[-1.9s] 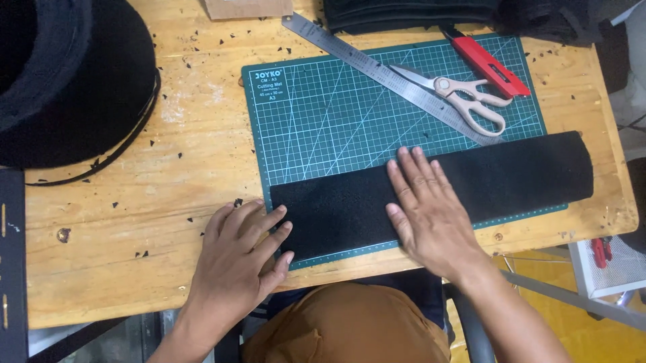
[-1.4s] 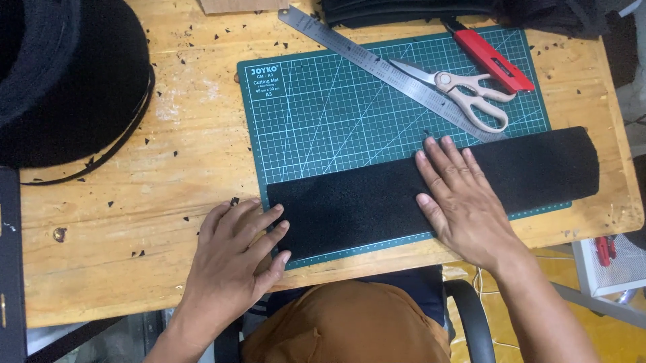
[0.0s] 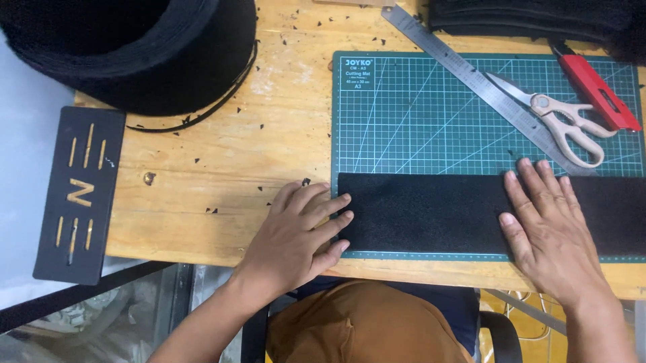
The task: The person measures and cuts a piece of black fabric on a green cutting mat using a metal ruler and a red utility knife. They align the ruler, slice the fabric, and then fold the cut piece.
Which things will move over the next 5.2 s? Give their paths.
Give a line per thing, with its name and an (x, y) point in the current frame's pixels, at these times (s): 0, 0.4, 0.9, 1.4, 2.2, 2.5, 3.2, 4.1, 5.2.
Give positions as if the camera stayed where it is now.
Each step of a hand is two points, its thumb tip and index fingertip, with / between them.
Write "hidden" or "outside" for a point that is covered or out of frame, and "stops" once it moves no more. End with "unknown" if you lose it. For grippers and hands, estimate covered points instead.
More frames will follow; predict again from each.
right hand: (505, 220)/(505, 174) (503, 219)/(507, 171) (502, 219)/(506, 171) (503, 219)/(505, 172) (503, 220)/(507, 172) (501, 221)/(513, 170) (505, 219)/(502, 190) (499, 228)/(506, 190) (491, 222)/(505, 189)

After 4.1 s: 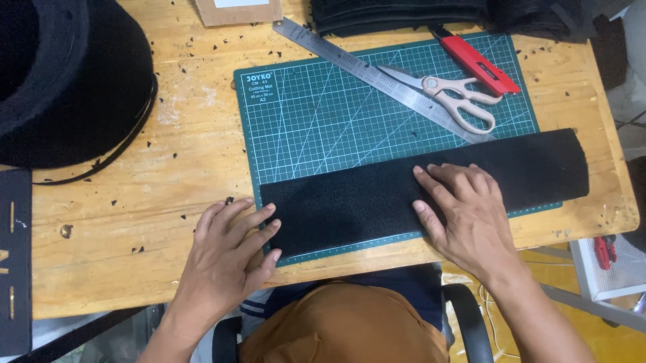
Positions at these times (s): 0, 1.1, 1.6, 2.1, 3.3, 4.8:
left hand: (278, 253)/(278, 225) (282, 255)/(279, 226) (344, 240)/(331, 212) (412, 204)/(418, 184) stops
right hand: (416, 206)/(416, 169) (408, 202)/(416, 168) (408, 202)/(416, 170) (404, 203)/(413, 179) (426, 197)/(421, 171) (424, 122)/(431, 106)

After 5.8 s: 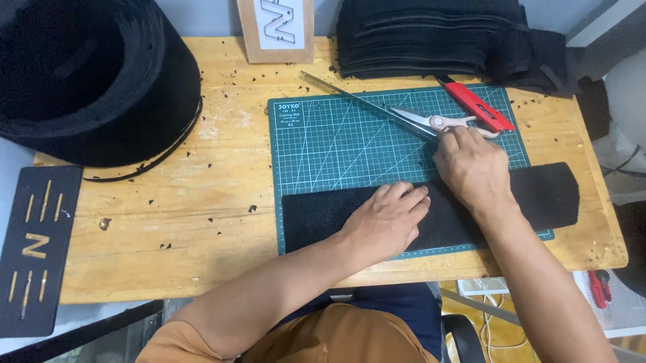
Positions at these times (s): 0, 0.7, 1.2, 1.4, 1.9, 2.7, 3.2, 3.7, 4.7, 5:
metal ruler: (384, 113) (585, 58) (469, 144) (462, 171) (452, 231) (444, 248) (440, 247) (443, 247) (448, 248) (449, 248)
left hand: (417, 223)/(423, 206) (412, 226)/(425, 201) (413, 226)/(426, 199) (411, 227)/(425, 201) (413, 227)/(422, 207) (409, 221)/(417, 201) (408, 227)/(423, 196) (434, 235)/(423, 199) (438, 235)/(425, 200) (439, 236)/(428, 201)
right hand: (448, 146)/(448, 146) (593, 105)/(597, 96) (480, 235)/(482, 216) (472, 253)/(472, 237) (454, 299)/(461, 255) (443, 304)/(444, 263) (431, 306)/(440, 261) (440, 301)/(445, 264) (462, 242)/(460, 218) (462, 242)/(461, 217)

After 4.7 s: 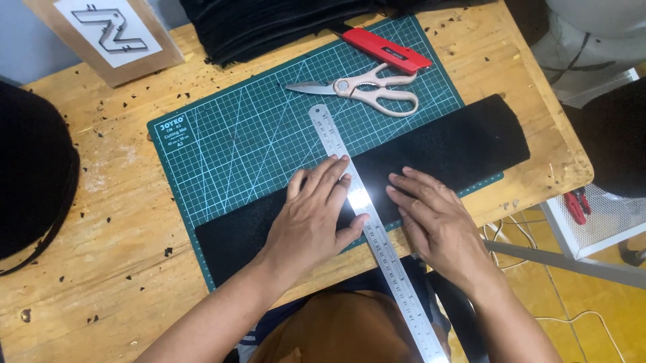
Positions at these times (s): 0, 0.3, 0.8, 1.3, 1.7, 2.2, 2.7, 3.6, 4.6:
right hand: (396, 215)/(386, 190) (396, 215)/(388, 189) (394, 222)/(380, 200) (395, 260)/(404, 238) (378, 286)/(391, 245) (379, 286)/(392, 246) (380, 284)/(392, 246) (387, 257)/(399, 231) (374, 51)/(381, 27)

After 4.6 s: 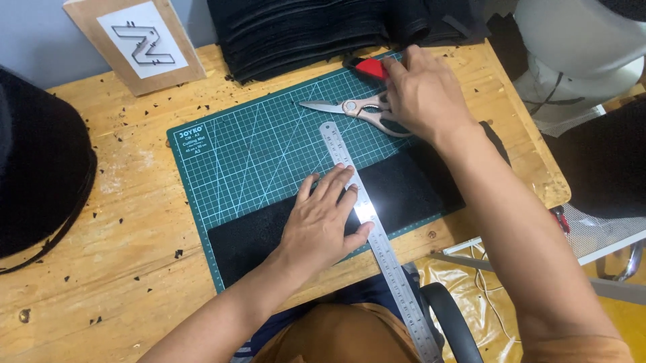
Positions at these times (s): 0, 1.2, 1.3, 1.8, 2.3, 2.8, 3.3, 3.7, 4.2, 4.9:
metal ruler: (381, 242) (381, 240) (381, 240) (381, 241) (380, 239) (377, 233) stops
red utility knife: (386, 71) (382, 201) (382, 202) (379, 200) (377, 199) (378, 201) (380, 207) (383, 216) (388, 232) (404, 261)
right hand: (383, 78)/(388, 58) (380, 234)/(385, 195) (379, 232)/(385, 195) (376, 233)/(382, 192) (374, 233)/(380, 192) (375, 238)/(380, 196) (377, 245)/(382, 204) (382, 255)/(386, 213) (389, 276)/(396, 230) (403, 307)/(410, 262)

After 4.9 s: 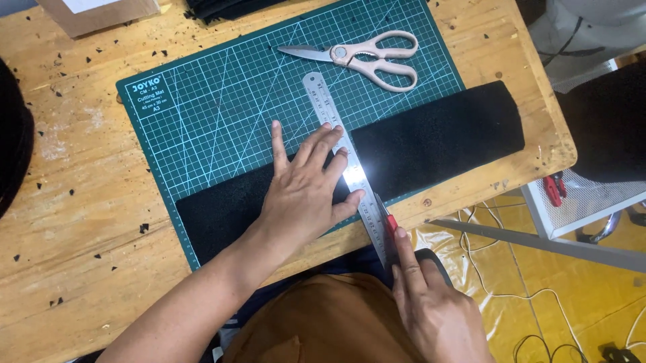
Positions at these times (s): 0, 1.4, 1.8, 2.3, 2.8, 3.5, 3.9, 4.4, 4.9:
metal ruler: (365, 202) (371, 226) (366, 228) (366, 223) (396, 212) (392, 201) (407, 203) stops
red utility knife: (396, 231) (420, 138) (403, 72) (387, 39) stops
black fabric strip: (358, 169) (458, 134) (477, 123) stops
short black fabric rectangle: hidden (261, 224) (256, 227) (255, 229) (261, 231) (200, 200) (197, 186) (231, 172) (231, 172)
left hand: (364, 194)/(342, 164) (357, 189)/(339, 148) (356, 193)/(337, 150) (352, 199)/(335, 149) (306, 215)/(288, 163) (222, 165)/(230, 136) (169, 134)/(132, 106) (198, 137)/(145, 99) (220, 141)/(174, 93)
right hand: (394, 278)/(402, 232) (409, 145)/(426, 104) (398, 84)/(407, 36) (363, 98)/(365, 71) (351, 162)/(330, 136) (354, 169)/(320, 143) (328, 250)/(337, 202) (332, 253)/(343, 207) (348, 246)/(364, 194)

